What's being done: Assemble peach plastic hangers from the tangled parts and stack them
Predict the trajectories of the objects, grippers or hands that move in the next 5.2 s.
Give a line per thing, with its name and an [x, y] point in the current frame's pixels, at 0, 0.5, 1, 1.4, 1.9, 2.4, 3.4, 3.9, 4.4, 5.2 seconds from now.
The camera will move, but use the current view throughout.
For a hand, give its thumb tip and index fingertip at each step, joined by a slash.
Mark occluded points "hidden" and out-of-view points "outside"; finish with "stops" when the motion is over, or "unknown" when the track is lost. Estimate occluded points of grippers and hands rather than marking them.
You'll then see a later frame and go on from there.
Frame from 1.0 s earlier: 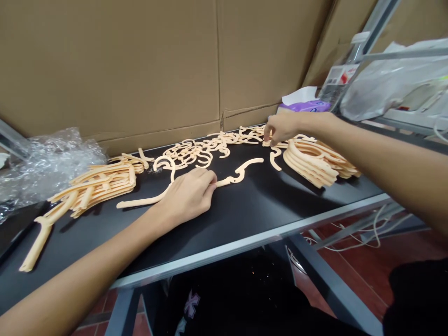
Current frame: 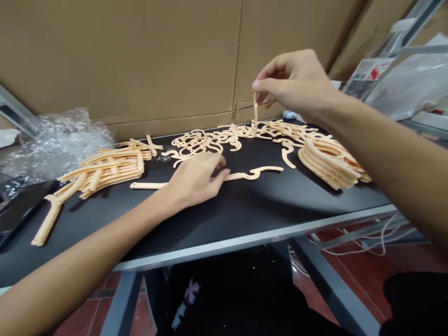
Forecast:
peach folding hanger: [183, 177] [189, 177] [184, 165] [197, 135] [205, 121] [204, 123] [211, 124] [225, 123] [223, 126] [219, 127]
peach notched hanger end piece: [255, 107] [166, 138] [162, 140] [165, 147] [171, 155] [169, 167] [176, 164] [172, 156] [175, 165] [179, 171]
left hand: [223, 170]/[221, 169] [168, 140]/[171, 142] [161, 147]/[160, 152] [170, 153]/[169, 157] [186, 161]/[176, 168] [190, 164]/[181, 169] [193, 163]/[188, 176] [183, 159]/[177, 158] [187, 171]/[187, 172] [186, 172]/[190, 173]
right hand: [250, 90]/[253, 93] [184, 144]/[193, 147] [192, 165]/[197, 169] [203, 136]/[206, 141] [209, 120]/[214, 125] [210, 121]/[212, 126] [188, 147]/[193, 160] [201, 145]/[203, 148] [200, 148]/[203, 151] [198, 150]/[201, 151]

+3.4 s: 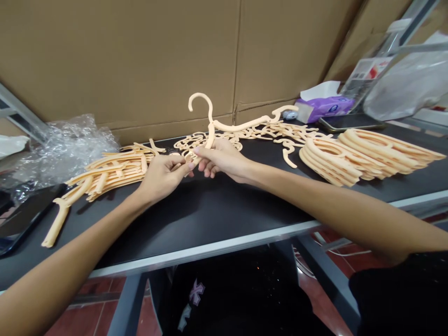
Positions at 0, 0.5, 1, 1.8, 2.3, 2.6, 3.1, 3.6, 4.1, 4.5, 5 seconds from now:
peach folding hanger: [212, 126] [226, 125] [224, 128] [220, 129] [219, 126] [220, 121] [218, 121] [223, 117] [231, 113] stops
left hand: [195, 165]/[191, 177] [185, 161]/[180, 160] [190, 172]/[189, 173] [188, 173]/[193, 174] [189, 174]/[192, 177] [190, 173]/[193, 176] [189, 174]/[190, 183] [189, 173]/[192, 181] [183, 174]/[189, 171] [195, 167]/[192, 163] [195, 163]/[189, 169]
right hand: [190, 149]/[195, 161] [203, 147]/[205, 150] [202, 150]/[205, 152] [200, 151]/[203, 152] [199, 150]/[203, 151] [201, 148]/[204, 148] [199, 148]/[203, 148] [204, 146]/[206, 145] [208, 141]/[211, 137] [209, 141]/[211, 139] [206, 139]/[212, 142]

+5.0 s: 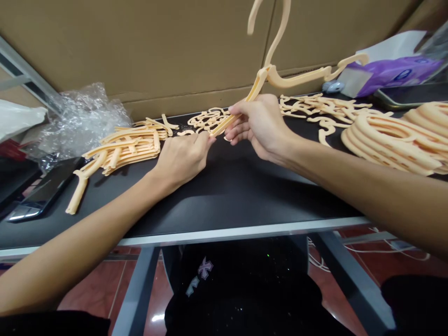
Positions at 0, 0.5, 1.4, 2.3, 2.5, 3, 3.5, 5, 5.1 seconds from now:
peach folding hanger: [265, 73] [238, 55] [235, 75] [239, 62] [244, 59] [214, 92] [211, 113] [213, 177] [214, 178]
peach notched hanger end piece: hidden hidden hidden [158, 101] [154, 97] [182, 133] [170, 120] hidden hidden
left hand: [210, 140]/[203, 147] [194, 130]/[194, 143] [189, 133]/[188, 144] [180, 118]/[178, 115] [179, 121]/[174, 120] [192, 135]/[192, 119] [175, 128]/[175, 116] [207, 152]/[209, 147] [212, 157]/[213, 153]
right hand: [226, 110]/[233, 115] [236, 68]/[235, 92] [291, 50]/[274, 66] [250, 99]/[251, 98] [252, 96]/[254, 95] [236, 114]/[237, 111] [244, 122]/[237, 121] [244, 169]/[233, 163] [241, 169]/[231, 165]

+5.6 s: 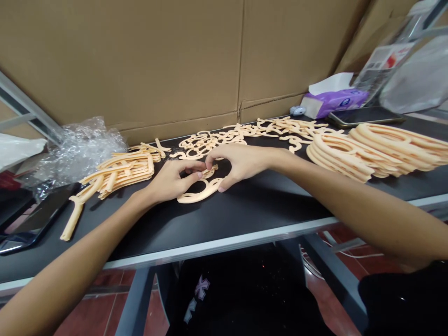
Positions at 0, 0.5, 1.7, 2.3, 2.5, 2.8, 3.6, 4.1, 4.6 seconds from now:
peach folding hanger: [199, 191] [198, 194] hidden [341, 144] [338, 144] [333, 147] stops
peach hanger hook: hidden hidden hidden hidden hidden hidden hidden [234, 142] [234, 162]
peach curved hanger arm: hidden hidden hidden hidden hidden hidden [135, 174] [141, 177] [156, 178]
left hand: [205, 176]/[210, 170] [202, 179]/[204, 183] [209, 177]/[210, 177] [208, 178]/[210, 176] [208, 178]/[210, 175] [205, 177]/[208, 175] [147, 176]/[150, 172] [154, 173]/[155, 175] [166, 179]/[166, 177]
right hand: [221, 190]/[208, 173] [217, 194]/[211, 185] unknown

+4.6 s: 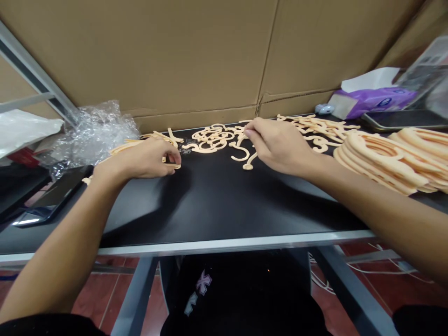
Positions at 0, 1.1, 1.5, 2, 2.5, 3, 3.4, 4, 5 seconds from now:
peach hanger hook: [251, 157] [244, 159] [239, 159] [197, 115] [198, 130] [203, 141] [202, 137] [200, 135] [203, 131]
peach curved hanger arm: [167, 166] [218, 180] [216, 181] [216, 181] [217, 161] [228, 155] [230, 158] [232, 152] [235, 139]
left hand: [176, 169]/[176, 167] [230, 183]/[234, 186] [234, 172]/[231, 173] [204, 143]/[203, 140] [207, 153]/[203, 154] [211, 162]/[207, 162] [211, 161]/[207, 160] [215, 163]/[207, 159] [216, 161]/[210, 159]
right hand: [249, 132]/[245, 138] [242, 147]/[231, 143] [230, 136]/[225, 123] [222, 159]/[220, 149] [236, 152]/[237, 163] [246, 141]/[252, 152] [247, 135]/[251, 149] [249, 127]/[247, 139] [240, 118]/[241, 124]

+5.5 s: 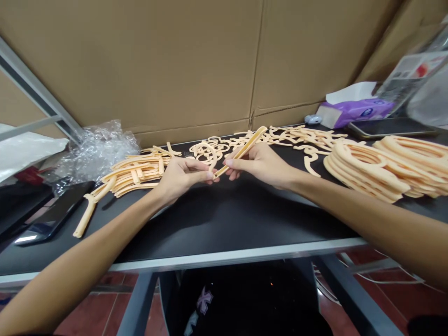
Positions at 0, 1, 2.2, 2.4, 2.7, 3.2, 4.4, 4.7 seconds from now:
peach hanger hook: [210, 161] [210, 154] [208, 142] [209, 142] [210, 141] [227, 133] [201, 127] [212, 162]
peach curved hanger arm: [241, 152] [242, 153] [242, 151] [243, 151] [244, 149] [241, 148] [213, 136] [206, 172]
left hand: [219, 179]/[214, 174] [221, 175]/[215, 169] [216, 166]/[215, 164] [218, 166]/[214, 162] [220, 165]/[215, 162] [222, 168]/[220, 155] [210, 165]/[203, 154] [221, 178]/[215, 180]
right hand: [216, 168]/[224, 169] [223, 161]/[225, 168] [221, 158]/[222, 163] [221, 160]/[222, 163] [221, 156]/[220, 161] [225, 155]/[224, 157] [242, 149]/[240, 156] [232, 169]/[231, 172]

